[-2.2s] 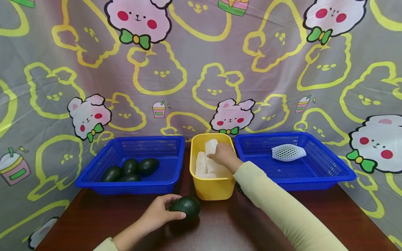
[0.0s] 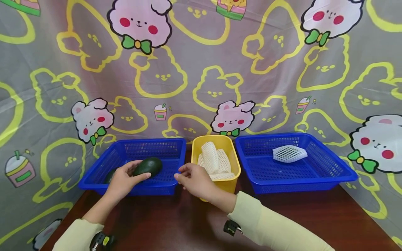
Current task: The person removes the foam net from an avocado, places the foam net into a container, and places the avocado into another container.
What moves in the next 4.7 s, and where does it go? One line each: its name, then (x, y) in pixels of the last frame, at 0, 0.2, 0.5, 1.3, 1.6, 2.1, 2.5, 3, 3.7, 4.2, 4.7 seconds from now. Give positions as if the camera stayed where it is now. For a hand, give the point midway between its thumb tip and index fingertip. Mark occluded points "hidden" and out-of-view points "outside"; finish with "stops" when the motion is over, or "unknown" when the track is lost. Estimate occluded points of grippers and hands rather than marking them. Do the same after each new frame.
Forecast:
dark green avocado: (148, 167) (148, 166) (147, 166) (150, 166) (153, 169) (155, 176) (155, 176) (155, 176) (155, 178) stops
left hand: (145, 167) (145, 165) (145, 164) (149, 166) (153, 171) (155, 176) (154, 177) (154, 177) (153, 177) (151, 175) (152, 170)
right hand: (176, 175) (173, 184) (172, 192) (173, 183) (173, 183) (173, 183) (173, 183) (173, 183) (173, 183) (175, 190) (186, 190)

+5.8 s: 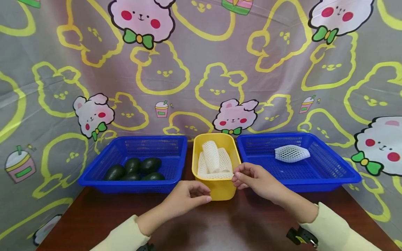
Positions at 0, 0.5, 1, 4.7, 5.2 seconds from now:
left hand: (211, 197) (246, 205) (254, 192) (258, 179) (257, 178)
right hand: (234, 174) (255, 166) (274, 156) unknown

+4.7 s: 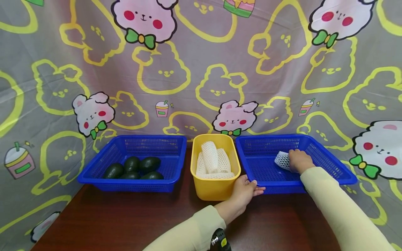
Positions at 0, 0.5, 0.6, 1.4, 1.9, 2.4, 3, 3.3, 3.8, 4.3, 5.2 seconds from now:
dark green avocado: hidden (288, 161) (287, 158) (289, 153) (288, 153) (281, 155) (268, 165) (261, 174) (245, 189) (229, 206) (215, 216)
white foam net: hidden (286, 160) (286, 158) (288, 153) (287, 152) (280, 154) (267, 164) (259, 173) (243, 189) (227, 205) (213, 216)
left hand: (256, 180) (256, 179) (256, 179) (256, 181) (254, 190) (243, 193) (222, 195) (213, 195) (201, 197) (196, 200) (197, 210)

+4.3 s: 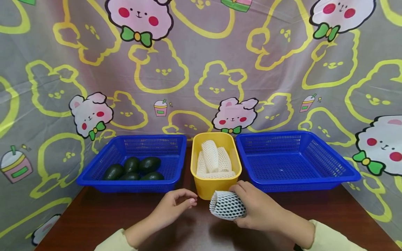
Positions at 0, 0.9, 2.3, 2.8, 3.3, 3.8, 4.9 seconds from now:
dark green avocado: (230, 206) (216, 216) (216, 215) (216, 215) (216, 215) (215, 214) (210, 213)
white foam net: (228, 206) (214, 216) (216, 215) (216, 215) (220, 215) stops
left hand: (196, 200) (198, 211) (208, 217) (207, 218) (208, 218) (207, 219) (204, 213)
right hand: (231, 207) (218, 218) (216, 217) (219, 215) (223, 216) (223, 216) (226, 213)

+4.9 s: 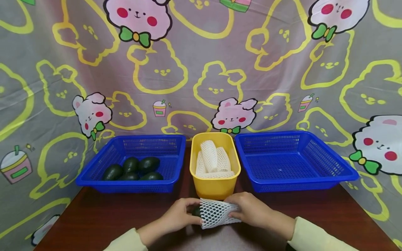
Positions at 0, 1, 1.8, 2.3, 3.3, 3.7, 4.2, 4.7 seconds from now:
dark green avocado: (209, 213) (205, 214) (201, 212) (195, 205) (189, 203) stops
white foam net: (219, 213) (216, 216) (220, 215) (233, 210) (232, 155) (229, 149) (225, 152) (220, 153)
left hand: (203, 213) (203, 214) (200, 210) (191, 204) (186, 203) stops
right hand: (225, 213) (219, 216) (225, 214) (236, 209) (235, 152) (229, 148) (227, 150) (222, 155)

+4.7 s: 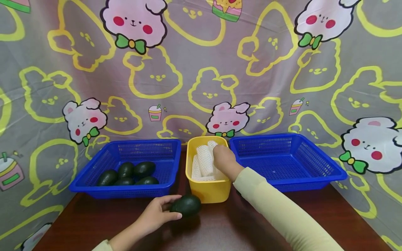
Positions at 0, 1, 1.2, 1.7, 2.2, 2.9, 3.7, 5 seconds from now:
dark green avocado: (185, 206) (182, 205) (182, 204) (178, 201) (166, 184) (149, 165) (153, 161) (161, 171)
left hand: (181, 206) (178, 205) (178, 205) (174, 200) (162, 184) (145, 165) (150, 161) (160, 169)
right hand: (217, 158) (210, 156) (212, 155) (212, 151) (200, 154) (170, 176) (165, 192) (168, 183)

